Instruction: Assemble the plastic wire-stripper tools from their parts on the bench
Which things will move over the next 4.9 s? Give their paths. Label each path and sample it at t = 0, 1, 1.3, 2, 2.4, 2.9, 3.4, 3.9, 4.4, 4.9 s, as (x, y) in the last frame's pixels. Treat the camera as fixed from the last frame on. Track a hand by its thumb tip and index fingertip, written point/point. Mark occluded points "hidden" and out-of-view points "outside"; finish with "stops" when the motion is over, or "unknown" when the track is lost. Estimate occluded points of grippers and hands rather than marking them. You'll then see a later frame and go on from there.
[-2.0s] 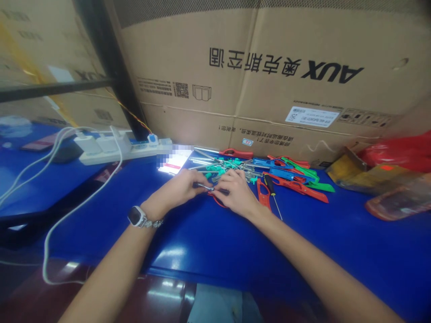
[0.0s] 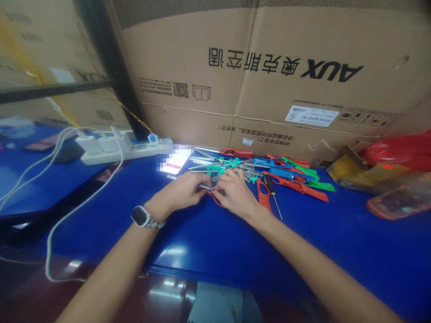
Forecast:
silver metal tube: (204, 188) (175, 180) (173, 184) (202, 188) (202, 189) (196, 188) (191, 187) (185, 187) stops
red plastic handle half with inner mechanism: (225, 197) (224, 196) (223, 195) (223, 194) (221, 194) (223, 194) (227, 192) (242, 198) stops
left hand: (206, 191)/(210, 192) (214, 188)/(213, 190) (212, 189)/(212, 189) (203, 191)/(211, 189) (204, 192)/(210, 190) (213, 192)/(216, 192) (214, 190)/(215, 194) (221, 194)/(226, 182) (229, 196)/(230, 192) (230, 197)/(229, 194)
right hand: (212, 190)/(215, 195) (217, 191)/(218, 193) (217, 191)/(216, 193) (213, 192)/(212, 193) (219, 193)/(213, 192) (221, 192)/(214, 193) (220, 192)/(214, 193) (248, 198)/(240, 194) (232, 188)/(229, 190) (234, 190)/(232, 192)

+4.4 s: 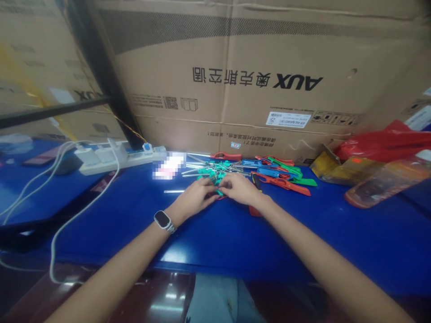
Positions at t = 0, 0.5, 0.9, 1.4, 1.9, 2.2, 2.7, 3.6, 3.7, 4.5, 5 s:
red plastic handle cover half: (254, 209) hidden hidden hidden hidden hidden hidden (253, 199) (253, 199) (236, 180) (224, 179)
left hand: (219, 196)/(221, 192) (219, 197)/(219, 195) (219, 196)/(218, 196) (222, 198)/(219, 194) (224, 199)/(224, 192) (223, 200)/(224, 192) (222, 197)/(220, 190) (255, 179)/(255, 181) (249, 181)/(250, 183) (233, 165)/(229, 170) (215, 169)/(216, 169)
right hand: (221, 189)/(219, 190) (223, 190)/(221, 193) (223, 188)/(222, 192) (231, 195)/(225, 196) (229, 193)/(224, 189) (225, 192)/(221, 195) (228, 187)/(222, 186) (271, 190)/(268, 189) (262, 195)/(265, 196) (239, 184)/(243, 187) (225, 175)/(221, 177)

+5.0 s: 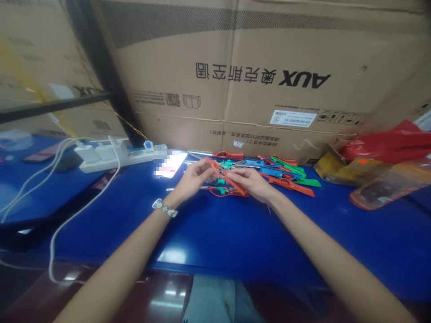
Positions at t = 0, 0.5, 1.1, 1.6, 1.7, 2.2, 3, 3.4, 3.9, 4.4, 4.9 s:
silver metal tube: (172, 189) (172, 189) (172, 189) (174, 189) (174, 189) (176, 188) (176, 185) (175, 184) (178, 183) (172, 185) (172, 188)
red plastic handle cover half: (227, 179) (227, 181) (228, 185) (227, 190) stops
left hand: (218, 169)/(219, 168) (215, 168)/(217, 172) (211, 176)/(210, 180) (208, 187)/(214, 184) (212, 191)/(215, 187) (223, 196)/(218, 190) (221, 196)/(216, 190) (219, 197)/(215, 190) (220, 197)/(215, 190) (222, 193)/(216, 191) (221, 196)/(220, 192)
right hand: (228, 175)/(224, 176) (225, 184)/(222, 175) (227, 192)/(227, 183) (226, 196)/(225, 189) (226, 196)/(226, 190) (224, 196)/(225, 190) (223, 195)/(219, 187) (223, 195)/(219, 188) (224, 197)/(229, 192) (224, 197)/(231, 194) (224, 197)/(218, 192)

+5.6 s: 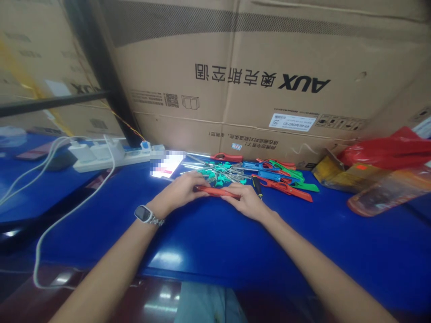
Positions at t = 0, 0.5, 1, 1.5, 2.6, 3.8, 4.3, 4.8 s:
silver metal tube: hidden hidden (222, 141) (250, 174) (216, 159) (242, 176) stops
red plastic handle half with inner mechanism: (218, 194) (223, 188) (222, 199) hidden hidden (172, 199) stops
red plastic handle cover half: (218, 191) (224, 185) (224, 199) hidden hidden hidden hidden hidden
left hand: (212, 195)/(212, 191) (216, 183)/(214, 167) (229, 161)/(231, 170) (231, 189)/(226, 193) (202, 173)/(197, 181) (222, 188)/(217, 192) stops
right hand: (222, 197)/(215, 193) (220, 189)/(217, 191) (222, 182)/(216, 192) (235, 173)/(235, 184) (214, 178)/(213, 175) (225, 177)/(231, 184) (228, 174)/(234, 184) (227, 175)/(229, 183)

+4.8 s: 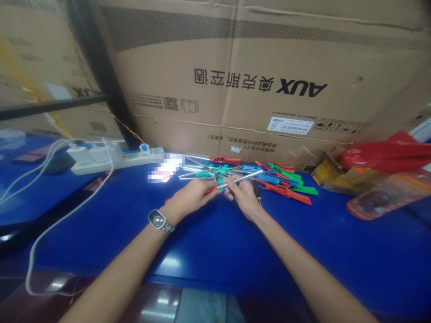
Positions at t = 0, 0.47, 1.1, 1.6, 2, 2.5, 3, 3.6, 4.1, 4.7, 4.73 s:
silver metal tube: (242, 179) (239, 179) (232, 177) (234, 180) (231, 178) stops
left hand: (221, 191)/(216, 196) (220, 191)/(216, 197) (217, 187)/(208, 195) stops
right hand: (226, 178)/(228, 185) (223, 180)/(227, 187) (245, 175)/(248, 174) (256, 165)/(251, 167) (257, 163)/(252, 162) (251, 165)/(245, 171) (248, 168)/(241, 172) (244, 170)/(245, 176) (244, 168)/(247, 182) (248, 162)/(254, 184) (247, 163)/(254, 183)

